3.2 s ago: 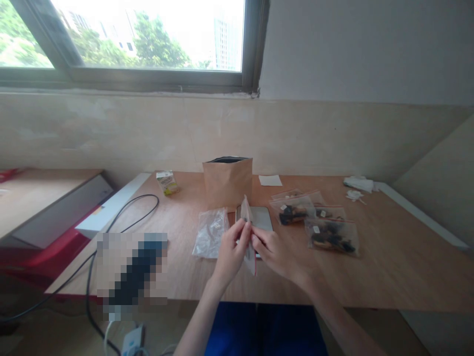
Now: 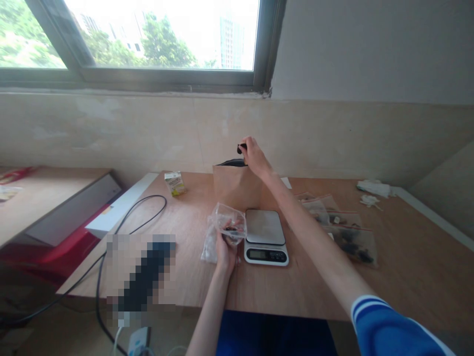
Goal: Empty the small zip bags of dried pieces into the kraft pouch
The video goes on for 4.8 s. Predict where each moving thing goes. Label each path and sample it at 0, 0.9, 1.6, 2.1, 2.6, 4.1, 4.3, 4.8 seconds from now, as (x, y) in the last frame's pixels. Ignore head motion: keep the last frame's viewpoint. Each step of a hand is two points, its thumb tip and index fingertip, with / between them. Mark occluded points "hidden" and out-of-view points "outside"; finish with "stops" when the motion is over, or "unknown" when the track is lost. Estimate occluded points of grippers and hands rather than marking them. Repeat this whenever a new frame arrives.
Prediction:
small clear zip bag: (230, 224) (230, 224) (230, 227) (230, 229) (238, 230) (243, 216) (242, 216) (232, 214)
handful of dark dried pieces: (241, 148) (238, 159) hidden hidden hidden hidden hidden hidden
handful of dark and tan dried pieces: hidden hidden hidden hidden hidden hidden (250, 225) (258, 194)
left hand: (222, 225)/(231, 220) (222, 226)/(231, 221) (225, 223)/(230, 221) (219, 226)/(229, 219) (220, 227)/(235, 223) (231, 228)/(232, 233) (229, 227)/(230, 233) (225, 226)/(229, 227)
right hand: (239, 146)/(237, 145) (237, 159)/(234, 157) (227, 166)/(238, 168) (236, 227)/(235, 236) (236, 243)/(234, 238) unknown

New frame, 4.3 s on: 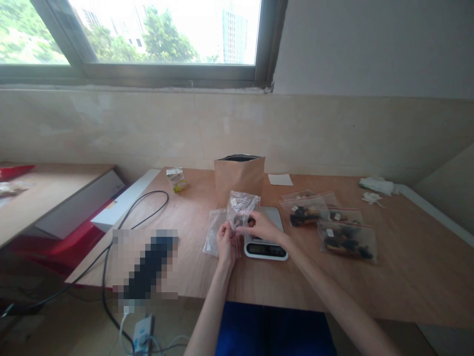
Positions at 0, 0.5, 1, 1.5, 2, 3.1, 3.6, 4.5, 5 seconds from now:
small clear zip bag: (243, 212) (233, 210) (228, 209) (226, 210) (224, 211) (253, 215) (233, 229) (222, 228) (222, 228)
handful of dark and tan dried pieces: (250, 221) (259, 190) (236, 147) (233, 159) (229, 156) hidden hidden hidden hidden
left hand: (230, 222)/(231, 228) (226, 221)/(230, 222) (224, 221)/(227, 221) (225, 223)/(226, 225) (227, 223)/(226, 227) (226, 220)/(227, 217) (229, 210)/(230, 217) (211, 176)/(213, 174) unknown
right hand: (237, 229)/(236, 220) (252, 189)/(254, 183) (232, 151)/(231, 143) (226, 160)/(222, 157) (229, 154)/(229, 153) (263, 194)/(255, 198) (245, 210)/(238, 214) (312, 205)/(306, 202) (305, 204)/(299, 197)

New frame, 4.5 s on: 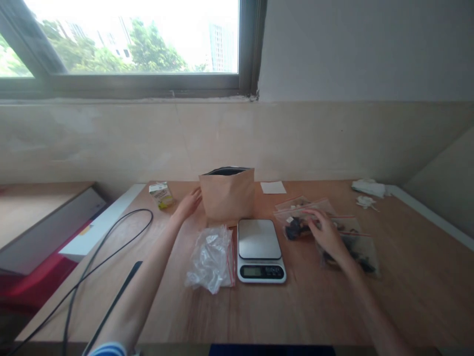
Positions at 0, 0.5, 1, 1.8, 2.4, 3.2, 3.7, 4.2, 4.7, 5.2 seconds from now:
small clear zip bag: (302, 223) (302, 223) (299, 222) (312, 223) (241, 265) (239, 278) (242, 293) (246, 279) (249, 294) (240, 264)
right hand: (307, 217)/(301, 213) (299, 214)/(293, 206) (297, 215)/(293, 208) (309, 206)/(308, 208) (241, 246)/(237, 245) (237, 251)/(241, 261) (241, 251)/(245, 268) (266, 235)/(274, 249) (276, 226)/(275, 248) (243, 247)/(233, 234)

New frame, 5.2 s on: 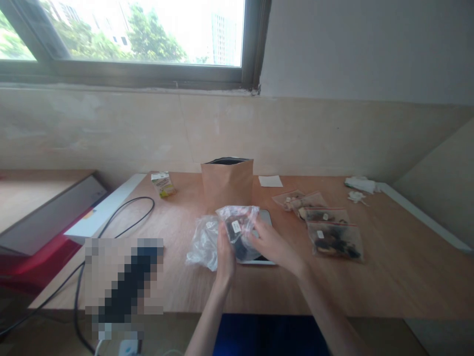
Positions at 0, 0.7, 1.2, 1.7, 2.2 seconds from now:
small clear zip bag: (240, 229) (233, 222) (226, 220) (222, 225) (225, 224)
handful of brown dried pieces: hidden hidden (243, 215) (256, 157) (229, 150)
left hand: (224, 223)/(229, 215) (221, 215)/(229, 218) (213, 217)/(223, 217) (215, 225)/(219, 219) (216, 225)/(220, 220)
right hand: (241, 229)/(232, 218) (225, 228)/(224, 218) (236, 210)/(238, 209) (249, 155)/(249, 154) (227, 153)/(223, 150)

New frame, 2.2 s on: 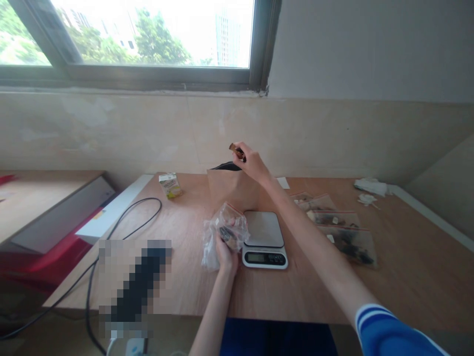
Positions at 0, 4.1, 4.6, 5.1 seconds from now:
handful of dark and tan dried pieces: (228, 237) (234, 162) hidden hidden
right hand: (235, 156)/(231, 152) (228, 161)/(228, 162) (226, 170)/(220, 166) (232, 216)/(236, 211)

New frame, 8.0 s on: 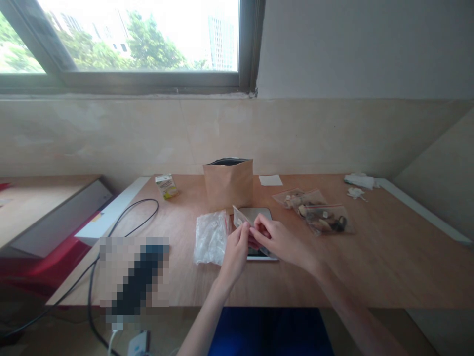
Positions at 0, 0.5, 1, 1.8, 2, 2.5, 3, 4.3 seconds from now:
small clear zip bag: (253, 232) (259, 243) (255, 226) (245, 221) (241, 220) (234, 218) (225, 217) (225, 223)
handful of dark and tan dried pieces: hidden hidden hidden hidden hidden (242, 215) (244, 200) hidden
left hand: (252, 221)/(258, 236) (257, 227)/(256, 242) (225, 221)/(233, 237) (233, 217)/(238, 214) (235, 215)/(239, 213) (220, 213)/(227, 208) (210, 222)/(225, 212) (212, 227)/(217, 216)
right hand: (251, 229)/(257, 235) (254, 230)/(259, 242) (279, 206)/(282, 220) (245, 215)/(239, 209) (241, 215)/(237, 207) (236, 212)/(238, 211) (246, 194)/(247, 195) (229, 183)/(221, 187)

